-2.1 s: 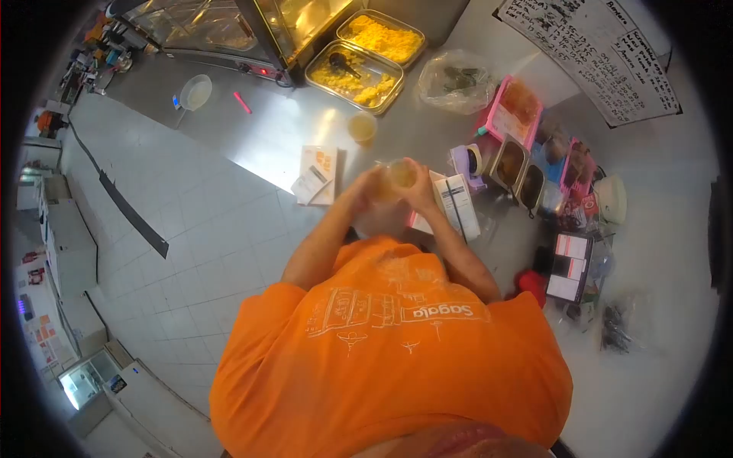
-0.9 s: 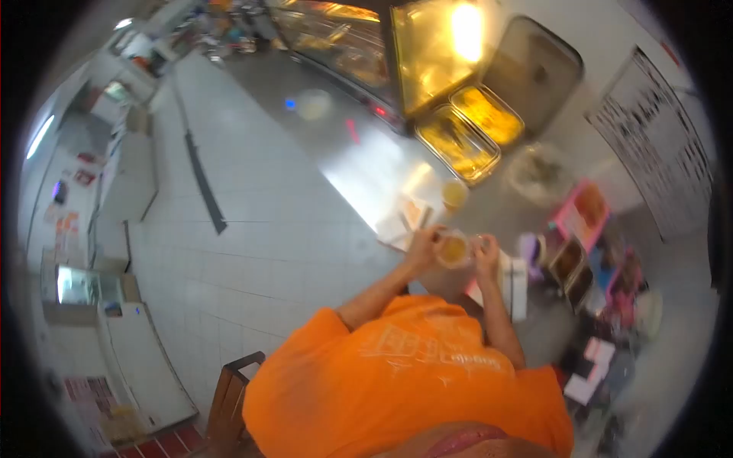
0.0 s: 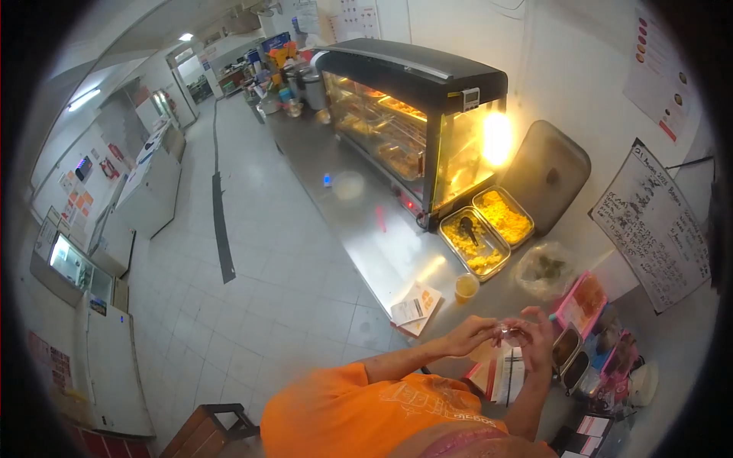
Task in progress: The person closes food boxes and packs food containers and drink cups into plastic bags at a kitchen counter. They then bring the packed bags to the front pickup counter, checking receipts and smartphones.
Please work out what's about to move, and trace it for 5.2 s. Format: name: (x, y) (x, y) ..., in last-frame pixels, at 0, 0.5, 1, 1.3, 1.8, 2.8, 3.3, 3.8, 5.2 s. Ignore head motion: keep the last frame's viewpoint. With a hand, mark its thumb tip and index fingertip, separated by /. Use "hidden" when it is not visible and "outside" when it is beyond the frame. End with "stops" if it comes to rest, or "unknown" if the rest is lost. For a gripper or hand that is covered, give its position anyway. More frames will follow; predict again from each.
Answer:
plastic cup of yellow drink: hidden hidden (484, 369) (502, 355) (500, 377) (509, 319) (512, 304) stops
small clear plastic bag: (507, 334) (509, 339) (487, 365) (508, 352) (504, 373) (509, 316) (512, 304) stops
small clear plastic bag: hidden hidden hidden hidden hidden hidden (532, 402) (558, 394) (529, 359)
left hand: (500, 333)/(507, 332) (507, 330)/(511, 330) (501, 352)/(499, 361) (529, 343)/(529, 346) (532, 359)/(536, 358) (532, 298)/(525, 303) (520, 313)/(516, 297) (527, 327)/(531, 321) (513, 355)/(508, 351)
right hand: (523, 325)/(524, 312) (517, 337)/(518, 335) (518, 350)/(525, 345) (519, 360)/(521, 355) (528, 359)/(529, 350) (555, 345)/(560, 334) (532, 398)/(537, 394) (555, 405)/(558, 407) (524, 376)/(529, 376)

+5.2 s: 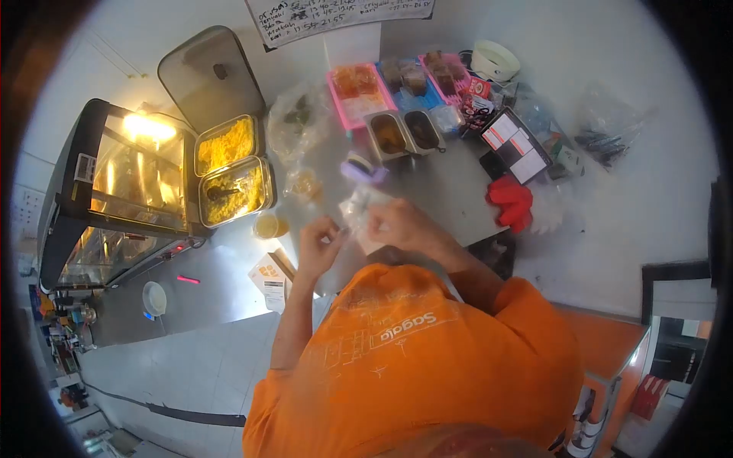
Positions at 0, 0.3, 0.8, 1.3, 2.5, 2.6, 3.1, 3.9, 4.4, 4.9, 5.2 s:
plastic cup of yellow drink: (269, 227) (269, 227) (269, 227) (269, 227) (278, 231) (289, 225) (318, 245) (293, 267) (290, 272) (294, 268) (277, 255)
small clear plastic bag: (355, 213) (355, 200) (336, 221) (302, 245) (259, 238) (275, 236) (310, 243) (279, 266) (284, 267) (289, 264) (276, 255)
left hand: (342, 228)/(334, 234) (346, 216)/(345, 224) (304, 223)/(301, 224) (295, 250)/(280, 243) (248, 240)/(257, 235) (265, 229)/(275, 226) (297, 246)/(303, 245) (280, 268)/(256, 248) (264, 251)/(273, 247) (287, 242)/(295, 249) (278, 268)/(285, 261)
right hand: (370, 230)/(375, 222) (377, 202)/(384, 198) (368, 193)/(362, 194) (299, 231)/(307, 210) (265, 236)/(262, 208) (275, 244)/(267, 211) (306, 232)/(312, 209) (277, 252)/(277, 238) (286, 225)/(289, 231) (286, 250)/(288, 244) (290, 262)/(295, 256)

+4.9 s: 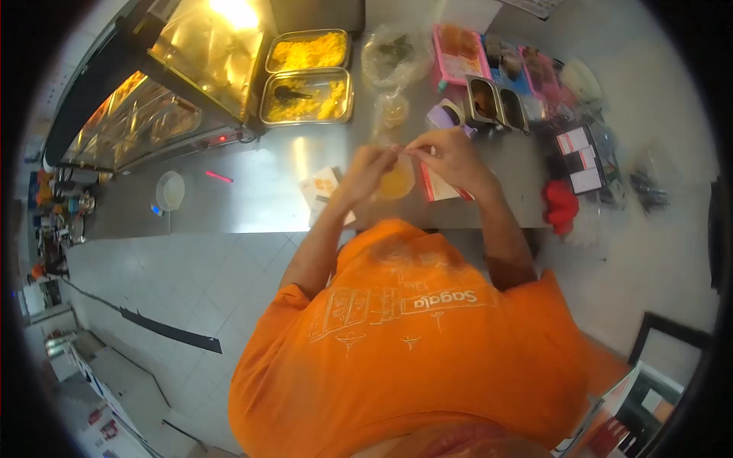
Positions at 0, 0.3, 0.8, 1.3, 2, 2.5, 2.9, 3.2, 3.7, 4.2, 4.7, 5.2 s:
plastic cup of yellow drink: (394, 180) (374, 161) (375, 185) (381, 163) (382, 156) stops
small clear plastic bag: (395, 173) (375, 161) (374, 178) (378, 157) stops
wrapped black plastic cutlery: hidden hidden hidden hidden hidden hidden hidden (689, 206) (681, 214) (613, 138) (430, 175) (345, 179)
left hand: (395, 151)/(395, 163) (381, 173)/(389, 168) (370, 157)/(367, 159) (373, 170)/(366, 157) (440, 138)/(415, 117) (517, 110)/(508, 92) (548, 108)/(543, 94) (552, 111)/(548, 98) (552, 122)/(545, 108) (611, 128)/(608, 125) (442, 186)/(449, 189) (347, 215)/(319, 198)
right hand: (413, 153)/(414, 148) (389, 173)/(393, 170) (372, 159)/(367, 156) (383, 131)/(386, 136) (598, 112)/(605, 118) (592, 123)/(592, 121) (634, 129)/(632, 126) (688, 171)/(689, 172) (675, 194)/(676, 193) (625, 174)/(629, 167) (438, 162)/(439, 137) (347, 183)/(348, 175)

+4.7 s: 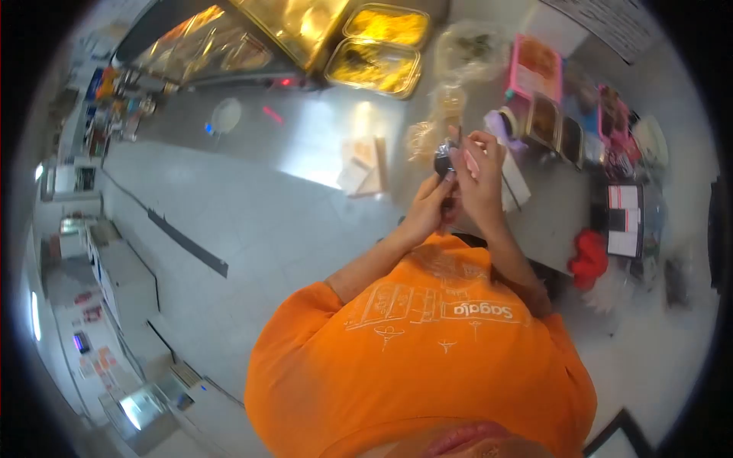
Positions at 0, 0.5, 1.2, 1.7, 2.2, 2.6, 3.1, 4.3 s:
wrapped black plastic cutlery: (446, 164) (365, 150) (359, 148) (353, 145) stops
white paper receipt: (357, 175) (344, 170) (355, 164) (354, 162) (355, 161) (362, 165) (360, 168) (357, 171)
left hand: (452, 177)/(460, 184) (369, 183)/(350, 159) (366, 182)/(353, 159) (379, 197)/(365, 168) (383, 196)/(366, 171) (392, 199)/(372, 173) (395, 204)/(373, 176) (383, 219)/(378, 193)
right hand: (452, 151)/(463, 129) (378, 153)/(383, 147) (369, 156)/(370, 153) (372, 161)/(373, 159) (398, 150)/(400, 151) (532, 154)/(531, 152) (522, 144)/(519, 144) (375, 172)/(378, 181)

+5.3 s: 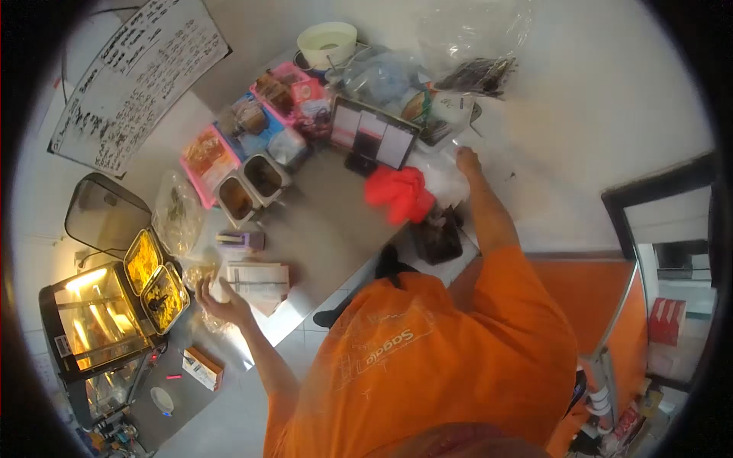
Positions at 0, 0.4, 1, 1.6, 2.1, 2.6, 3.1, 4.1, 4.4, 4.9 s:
large clear plastic bag: (447, 169) (445, 173) (488, 163) (364, 224) (305, 234) (320, 256) (317, 205) (300, 255) (319, 240) (331, 224)
left hand: (218, 278)/(207, 277) (278, 240)/(267, 235) (429, 169)/(430, 123) (312, 261)/(317, 250) (266, 295)/(270, 285) (300, 279)/(295, 273) (309, 268)/(313, 265) (276, 305)/(273, 308) (304, 303)/(294, 298) (333, 279)/(323, 275)
right hand: (458, 148)/(458, 149) (460, 150)/(459, 146) (521, 118)/(501, 125) (410, 235)/(428, 214) (320, 219)/(330, 202) (305, 267)/(310, 263) (328, 221)/(334, 226) (314, 198)/(308, 183) (345, 205)/(335, 187) (385, 208)/(379, 195)

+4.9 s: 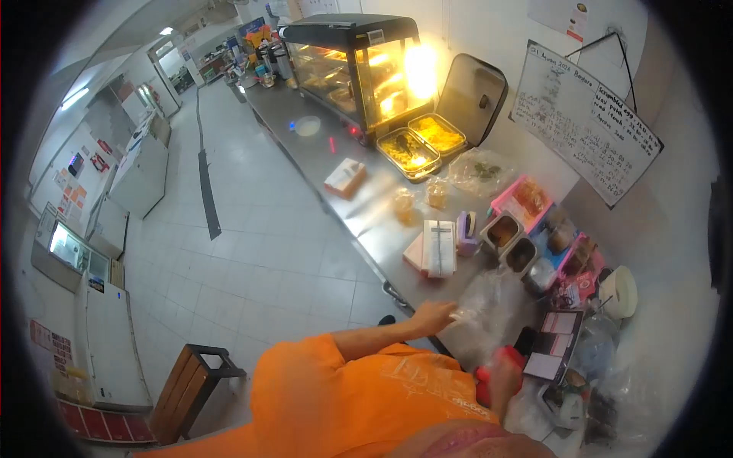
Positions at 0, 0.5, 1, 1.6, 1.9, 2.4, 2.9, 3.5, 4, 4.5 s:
large clear plastic bag: (488, 317) (469, 323) (468, 322) (463, 327) (457, 323) (469, 320) (475, 318) (452, 301) (460, 313) (459, 311)
stack of red and white food boxes: (435, 248) (435, 248) (435, 248) (435, 248) (435, 248) (435, 248) (427, 244) (463, 334) (475, 324) (469, 318)
left hand: (451, 318)/(456, 310) (429, 330)/(432, 327) (435, 309)/(445, 295) (450, 309)/(441, 308) (450, 330)/(452, 320) (439, 249)/(432, 238) (420, 222)/(428, 234) (459, 274)/(457, 282) (446, 310)/(446, 315) (450, 288)/(447, 295)
right hand: (505, 361)/(515, 355) (487, 381)/(487, 378) (521, 343)/(517, 350) (468, 340)/(473, 324) (464, 348)/(469, 327) (464, 274)/(467, 277) (443, 234)/(436, 240) (473, 346)/(468, 335) (480, 331)/(481, 326) (474, 322)/(479, 327)

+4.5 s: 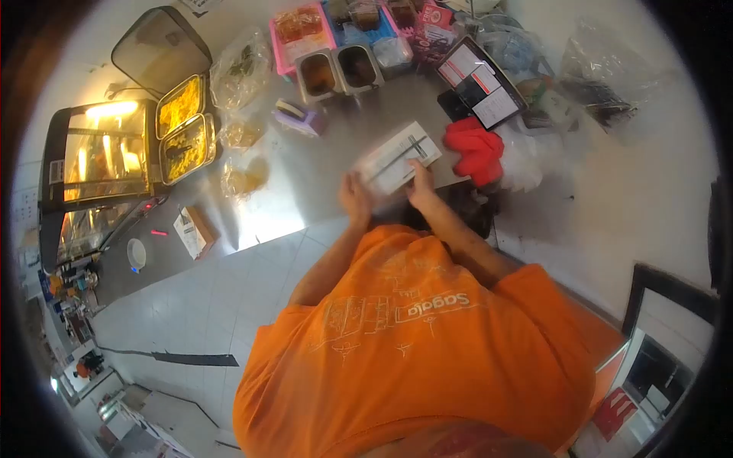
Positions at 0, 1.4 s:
large clear plastic bag: (384, 169) (396, 151)
left hand: (354, 173)/(360, 176) (321, 156)/(291, 130)
right hand: (406, 160)/(413, 153) (426, 119)/(409, 101)

